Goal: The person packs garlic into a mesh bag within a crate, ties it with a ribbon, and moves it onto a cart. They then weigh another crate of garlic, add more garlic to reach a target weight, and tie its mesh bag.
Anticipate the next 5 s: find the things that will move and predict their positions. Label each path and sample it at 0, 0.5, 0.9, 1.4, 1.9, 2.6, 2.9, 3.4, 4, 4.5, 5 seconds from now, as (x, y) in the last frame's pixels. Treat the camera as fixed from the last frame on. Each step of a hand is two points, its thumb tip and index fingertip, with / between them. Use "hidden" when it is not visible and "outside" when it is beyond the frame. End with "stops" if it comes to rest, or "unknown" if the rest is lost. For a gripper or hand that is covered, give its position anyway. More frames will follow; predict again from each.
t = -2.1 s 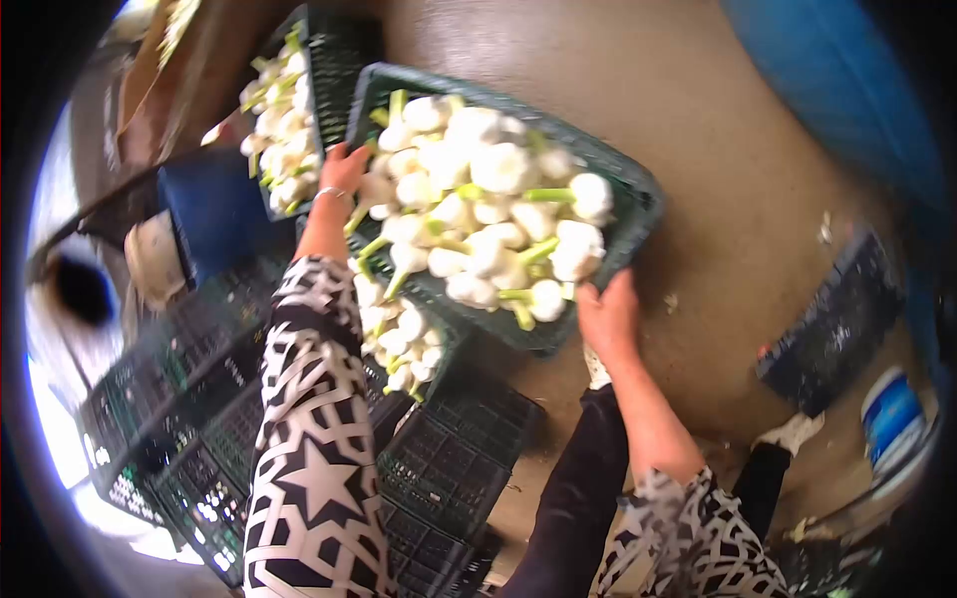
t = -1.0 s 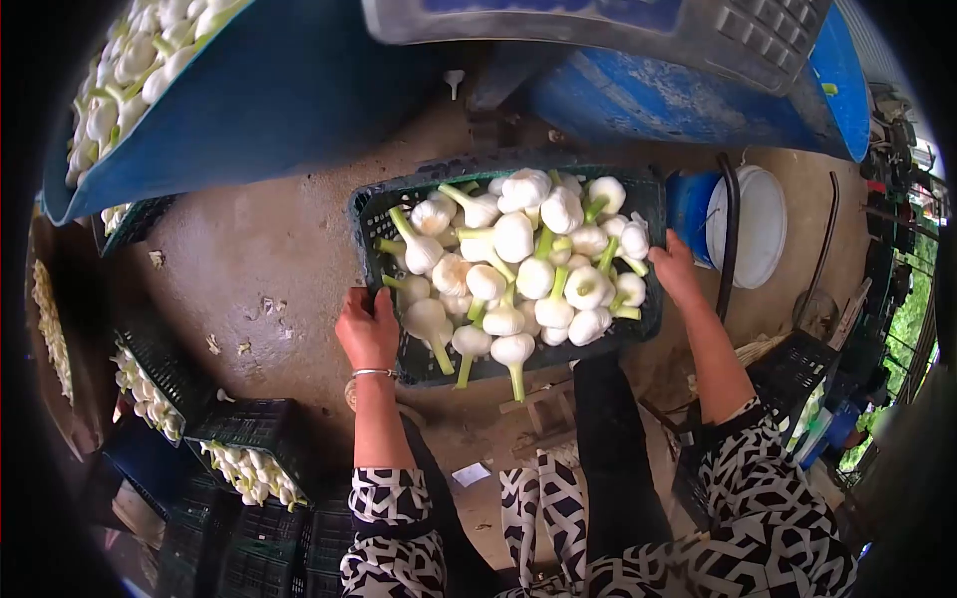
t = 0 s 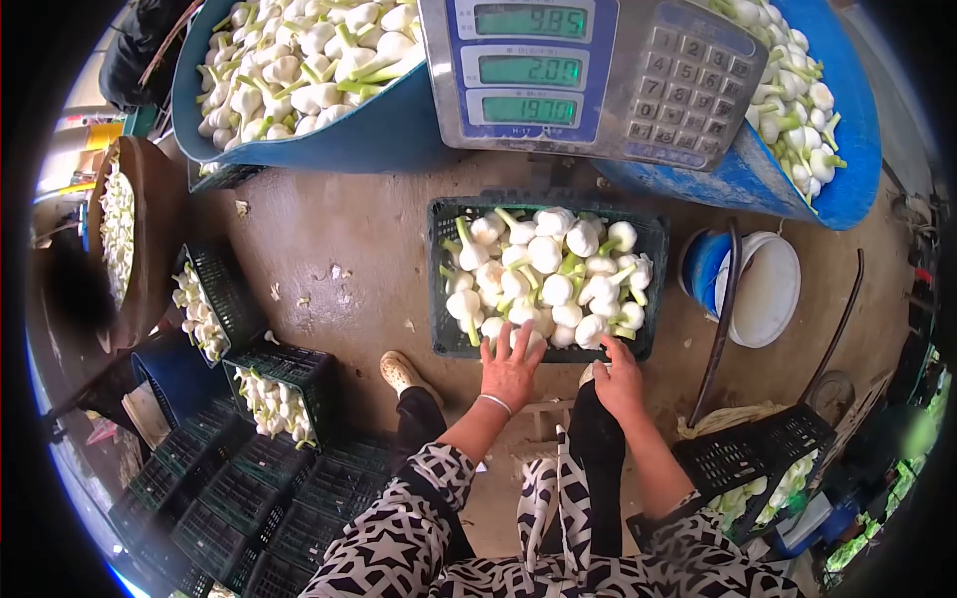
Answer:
white garlic bulb: hidden (602, 291) (599, 288) (707, 264) hidden hidden hidden hidden hidden hidden hidden
left hand: (527, 375)/(541, 344) (512, 338)/(529, 318) (490, 283)/(494, 239) (569, 322)/(576, 288) (536, 351)/(534, 318) (477, 369)/(475, 338) (484, 363)/(475, 332) (543, 325)/(541, 302) (556, 303)/(541, 274) (532, 328)/(530, 298) (490, 253)/(493, 242)
right hand: (598, 366)/(606, 339) (603, 359)/(607, 335) (597, 293)/(605, 268) (755, 283)/(749, 259) (627, 304)/(635, 272) (603, 301)/(607, 271) (635, 297)/(633, 268) (623, 269)/(635, 242) (571, 298)/(569, 261) (638, 279)/(640, 251) (639, 261)/(639, 243)

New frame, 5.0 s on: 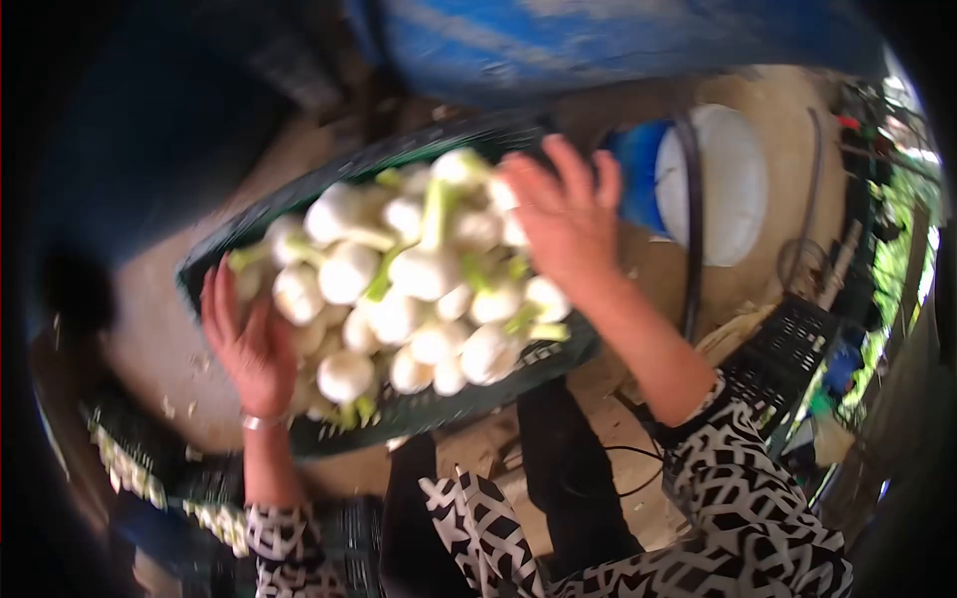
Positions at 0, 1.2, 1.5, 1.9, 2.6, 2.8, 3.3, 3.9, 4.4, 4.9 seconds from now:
pink plastic ribbon: hidden hidden hidden (697, 201) (756, 407) (642, 366) (591, 379) (692, 544) outside outside
pink plastic ribbon: hidden hidden hidden hidden hidden hidden hidden (786, 424) outside outside
left hand: (269, 313)/(266, 292) (222, 384)/(240, 369) (229, 391)/(245, 377) (230, 377)/(246, 362) (674, 423)/(671, 417) (642, 400)/(625, 372) (594, 368)/(577, 293) (662, 569)/(682, 505) outside outside
right hand: (529, 211)/(517, 180) (647, 176)/(635, 160) (644, 216)/(640, 204) (705, 176)/(694, 164) (850, 367)/(849, 364) (748, 212)/(729, 201) (652, 207)/(647, 202) (805, 447)/(814, 409) outside outside

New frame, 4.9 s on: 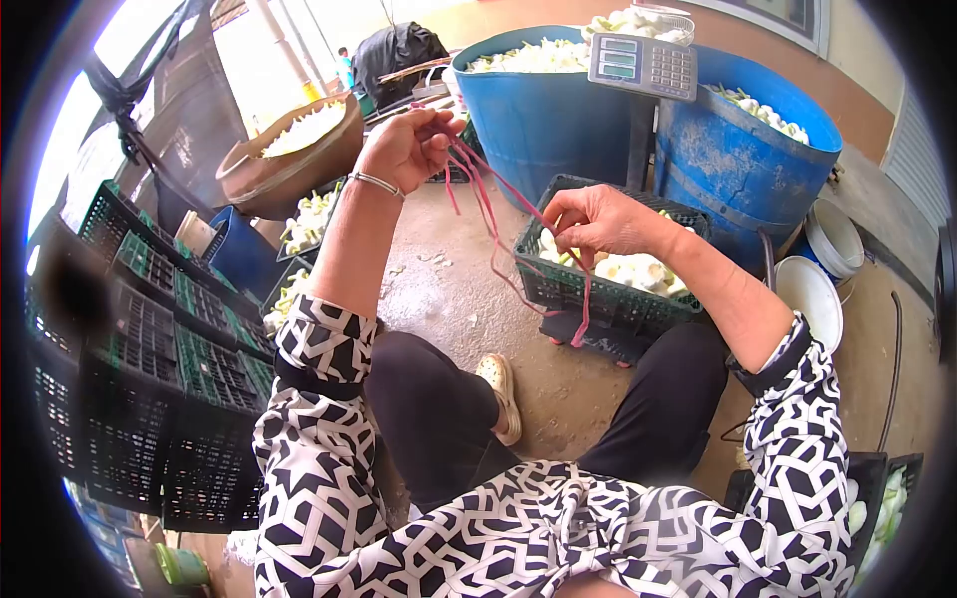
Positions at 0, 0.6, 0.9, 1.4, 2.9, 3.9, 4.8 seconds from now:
pink plastic ribbon: (486, 176) (484, 138) (494, 172) (502, 170) (514, 160) (533, 257) (349, 28)
pink plastic ribbon: (541, 221) (514, 159) (518, 185) (560, 208) (522, 156) hidden (351, 27)
left hand: (432, 111)/(445, 116) (440, 103)/(464, 106) (443, 172)/(465, 178) (460, 203)/(447, 235) (489, 157)/(506, 178) (547, 254)/(554, 259) (352, 20)/(373, 34)
right hand: (566, 246)/(552, 233) (509, 154)/(520, 174) (533, 176)/(536, 190) (530, 119)/(526, 133) (541, 144)/(536, 153) (588, 294)/(589, 293) (352, 23)/(353, 26)

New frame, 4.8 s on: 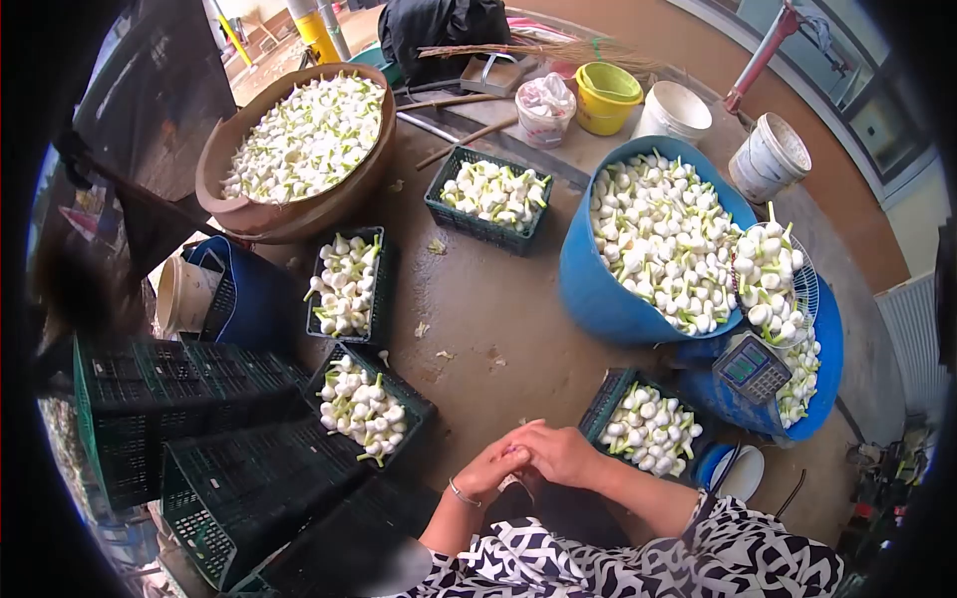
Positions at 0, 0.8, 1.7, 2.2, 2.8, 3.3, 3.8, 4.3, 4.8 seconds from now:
pink plastic ribbon: (516, 451) (498, 140) (424, 101) (390, 97) (453, 75) (462, 68) (480, 70) (458, 94) (474, 90)
pink plastic ribbon: (519, 451) (505, 138) (427, 100) (409, 112) (458, 77) (464, 68) (483, 67) (465, 90) (482, 85)
cleaver with wooden handle: hidden hidden hidden (575, 90) (509, 62) (488, 61) (481, 70) (569, 106) (561, 79)
left hand: (521, 445)/(540, 436) (493, 151)/(499, 158) (425, 103)/(433, 106) (386, 93)/(391, 93) (450, 77)/(455, 81) (458, 69)/(456, 76) (478, 72)/(475, 77) (454, 94)/(459, 97) (473, 90)/(480, 94)
right hand: (523, 456)/(521, 448) (508, 124)/(505, 130) (554, 108)/(562, 112) (590, 84)/(593, 92) (527, 68)/(530, 68) (517, 65)/(514, 57) (514, 72)/(514, 68) (587, 106)/(589, 104) (562, 86)/(561, 88)

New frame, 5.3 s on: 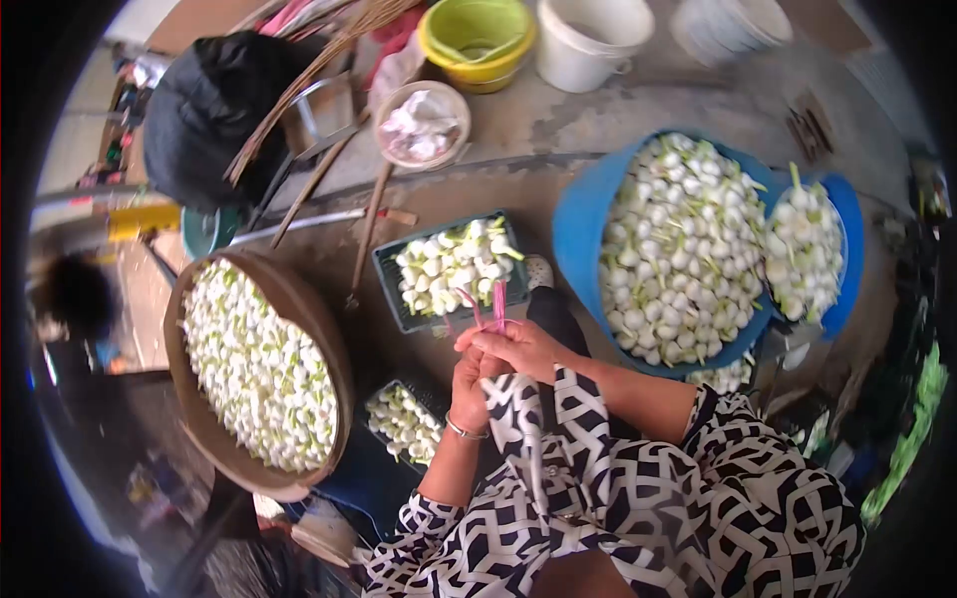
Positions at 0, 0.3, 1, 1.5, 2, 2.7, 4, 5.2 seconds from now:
dark green crate of garlic: (724, 374) (724, 374) (724, 374) (724, 374) (724, 374) (724, 374) (710, 360) (704, 351)
pink plastic ribbon: (481, 317) (601, 405) (722, 434) (757, 385) (758, 391) (717, 453) (750, 453) (750, 453)
pink plastic ribbon: (499, 308) (688, 387) (798, 456) (855, 381) (818, 346) hidden hidden hidden
left hand: (488, 348)/(505, 351) (611, 430)/(610, 437) (746, 455)/(743, 454) (785, 406)/(778, 409) (787, 397)/(784, 394) (663, 391)/(657, 389) (654, 393)/(653, 393) (694, 399)/(691, 400)
right hand: (476, 345)/(463, 345) (700, 388)/(676, 389) (817, 448)/(813, 446) (867, 372)/(862, 368) (802, 379)/(794, 382) (781, 404)/(782, 403) (751, 364)/(749, 363) (769, 366)/(769, 362)

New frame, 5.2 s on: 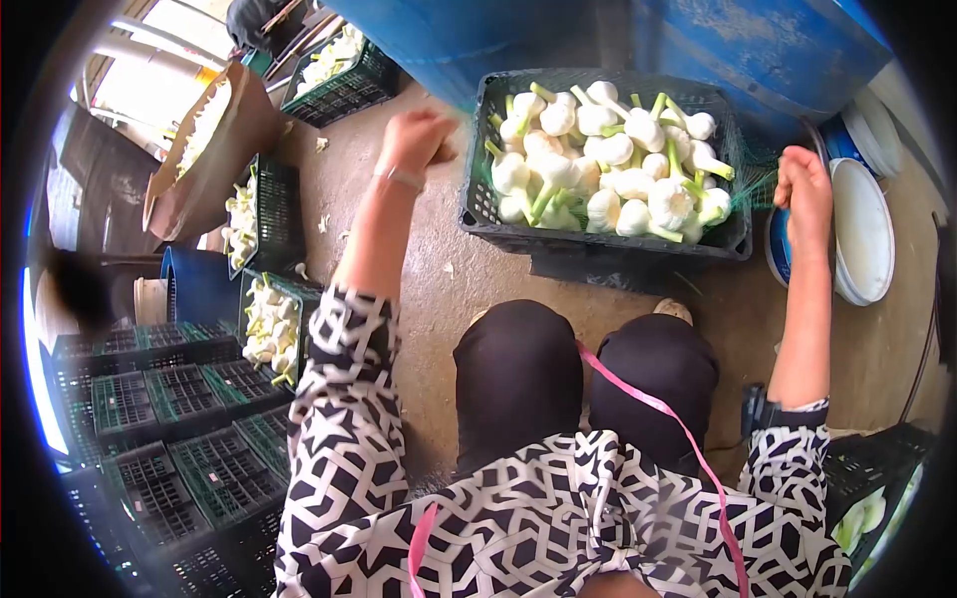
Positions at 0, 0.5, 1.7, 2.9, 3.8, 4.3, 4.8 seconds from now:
green mesh net: (703, 191) (685, 195) (634, 137) (637, 116) (659, 151) (694, 128) (672, 118)
left hand: (450, 121)/(445, 128) (452, 87)/(472, 112) (457, 63)/(458, 62) (482, 61)/(485, 61) (698, 89)/(690, 79) (703, 82)/(707, 80) (398, 76)/(380, 49)
right hand: (780, 158)/(779, 152) (745, 122)/(733, 142) (728, 62)/(725, 64) (724, 54)/(724, 54) (743, 97)/(740, 102) (734, 91)/(737, 87) (857, 133)/(849, 113)

